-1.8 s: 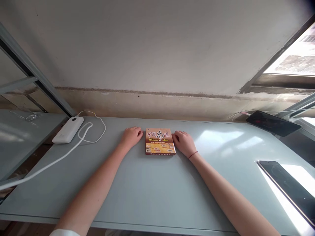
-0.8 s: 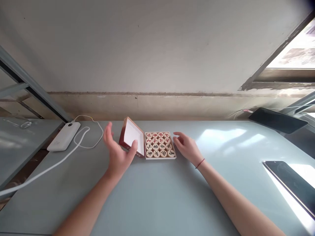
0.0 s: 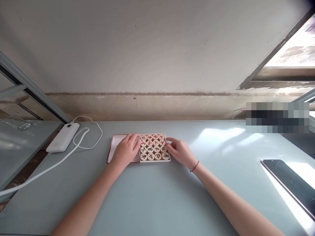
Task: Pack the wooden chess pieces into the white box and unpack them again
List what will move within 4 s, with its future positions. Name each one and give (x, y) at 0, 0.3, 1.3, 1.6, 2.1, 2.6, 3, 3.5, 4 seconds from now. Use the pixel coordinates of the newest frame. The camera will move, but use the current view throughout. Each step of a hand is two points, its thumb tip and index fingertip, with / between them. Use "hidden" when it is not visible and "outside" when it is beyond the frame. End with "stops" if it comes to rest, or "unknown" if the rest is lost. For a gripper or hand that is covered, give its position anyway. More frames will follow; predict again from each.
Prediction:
round wooden chess piece: hidden hidden hidden hidden (153, 141) (171, 133) (174, 132) stops
round wooden chess piece: hidden hidden hidden hidden hidden (148, 140) (154, 147) (176, 131) (175, 132)
left hand: (139, 141)/(140, 139) (142, 138)/(140, 140) (144, 139)/(143, 143) (144, 140)/(144, 143) (151, 142)/(151, 140) (150, 144)/(148, 140) (151, 149)/(152, 140) (150, 150)/(154, 141) (147, 147)/(151, 142)
right hand: (168, 145)/(164, 141) (167, 147)/(162, 142) (167, 147)/(162, 144) (166, 147)/(162, 144) (161, 147)/(160, 138) (171, 138)/(169, 133) (163, 143)/(163, 137) (177, 133)/(175, 129) (174, 134)/(174, 133)

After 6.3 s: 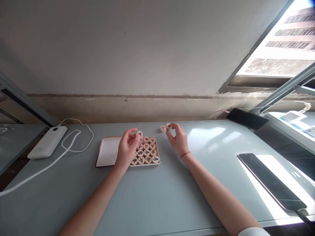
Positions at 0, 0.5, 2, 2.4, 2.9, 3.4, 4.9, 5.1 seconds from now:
round wooden chess piece: (139, 135) (147, 140) (168, 128) stops
round wooden chess piece: hidden hidden hidden hidden (150, 137) (173, 129) stops
round wooden chess piece: hidden hidden hidden hidden (149, 140) (139, 134) (173, 128) (173, 128)
left hand: (141, 136)/(138, 133) (147, 144)/(147, 137) (142, 140)/(141, 145) (147, 141)/(146, 144) (151, 138)/(149, 139) (141, 136)/(139, 133) (146, 143)/(150, 135) (146, 143)/(149, 136)
right hand: (168, 131)/(167, 127) (157, 138)/(157, 134) (157, 136)/(156, 134) (156, 137)/(154, 136) (153, 143)/(149, 137) (174, 129)/(174, 129) (174, 132)/(172, 129) (173, 131)/(171, 129)

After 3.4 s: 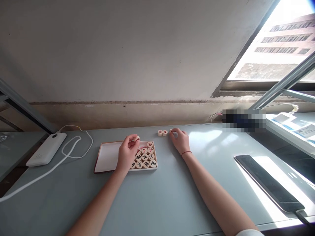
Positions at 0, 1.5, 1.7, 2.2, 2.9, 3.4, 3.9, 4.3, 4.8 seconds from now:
round wooden chess piece: (137, 138) (171, 132) stops
round wooden chess piece: hidden hidden hidden hidden (150, 141) (170, 127) (171, 129) (173, 131) (175, 134)
round wooden chess piece: hidden hidden hidden hidden hidden (147, 138) (146, 140) (148, 140) (160, 134)
left hand: (139, 140)/(137, 137) (145, 148)/(147, 139) (144, 147)/(147, 140) (144, 144)/(144, 149) (150, 142)/(148, 143) (147, 141)/(145, 141) (146, 141)/(145, 140) (148, 141)/(148, 139) (149, 143)/(148, 137)
right hand: (172, 132)/(171, 133) (172, 136)/(169, 133) (171, 135)/(169, 133) (163, 137)/(161, 137) (153, 145)/(149, 140) (170, 133)/(168, 130) (167, 136)/(170, 129) (162, 138)/(163, 129) (163, 138)/(160, 135)

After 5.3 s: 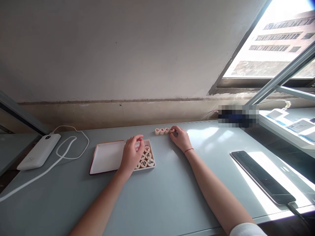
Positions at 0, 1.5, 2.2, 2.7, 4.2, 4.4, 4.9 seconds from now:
round wooden chess piece: hidden hidden (132, 149) (154, 138) (158, 138) stops
round wooden chess piece: hidden hidden hidden (132, 147) (158, 136) stops
left hand: (141, 142)/(143, 138) (133, 145)/(133, 152) (133, 149)/(135, 148) (134, 148)/(134, 147) (135, 151)/(138, 151) (135, 152)/(138, 152) (131, 151)/(133, 148)
right hand: (172, 134)/(171, 131) (148, 143)/(152, 151) (144, 150)/(142, 142) (152, 140)/(152, 137) (157, 140)/(159, 139) (158, 139)/(160, 140) (150, 143)/(150, 147)

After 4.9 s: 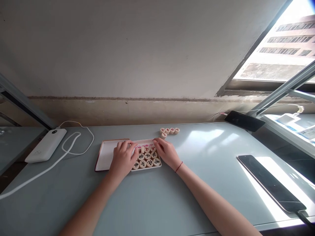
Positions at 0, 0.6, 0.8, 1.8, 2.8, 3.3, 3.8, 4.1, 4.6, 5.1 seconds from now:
round wooden chess piece: hidden (138, 146) (145, 145) (169, 137) stops
left hand: (137, 149)/(139, 146) (141, 148)/(141, 144) (144, 150)/(145, 142) (139, 151)/(144, 150) (141, 150)/(146, 147) (142, 151)/(146, 149) (140, 150)/(144, 148) (141, 150)/(143, 150) (147, 148)/(146, 151) (148, 150)/(148, 148)
right hand: (156, 142)/(155, 146) (153, 145)/(151, 143) (147, 155)/(143, 149) (169, 138)/(168, 138) (170, 133)/(171, 135) (172, 134)/(170, 136) (169, 138)/(170, 135) (161, 140)/(159, 141) (154, 146)/(152, 148) (155, 145)/(152, 143)

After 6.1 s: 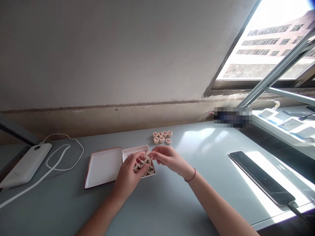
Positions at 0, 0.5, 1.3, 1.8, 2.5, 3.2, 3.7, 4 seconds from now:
round wooden chess piece: (148, 155) (168, 140) stops
round wooden chess piece: hidden hidden hidden hidden (153, 157) (174, 139) stops
round wooden chess piece: hidden hidden hidden hidden (147, 156) (141, 153) (156, 146) (174, 138)
left hand: (146, 163)/(145, 154) (144, 163)/(147, 155) (143, 162)/(147, 158) (144, 156)/(144, 158) (147, 158)/(148, 157) (140, 156)/(140, 150) (146, 161)/(147, 154) (145, 162)/(148, 157)
right hand: (152, 151)/(153, 157) (170, 139)/(172, 146) (170, 143)/(171, 145) (152, 153)/(147, 155) (152, 156)/(148, 156) (174, 136)/(173, 139) (160, 145)/(157, 149) (176, 135)/(176, 142)

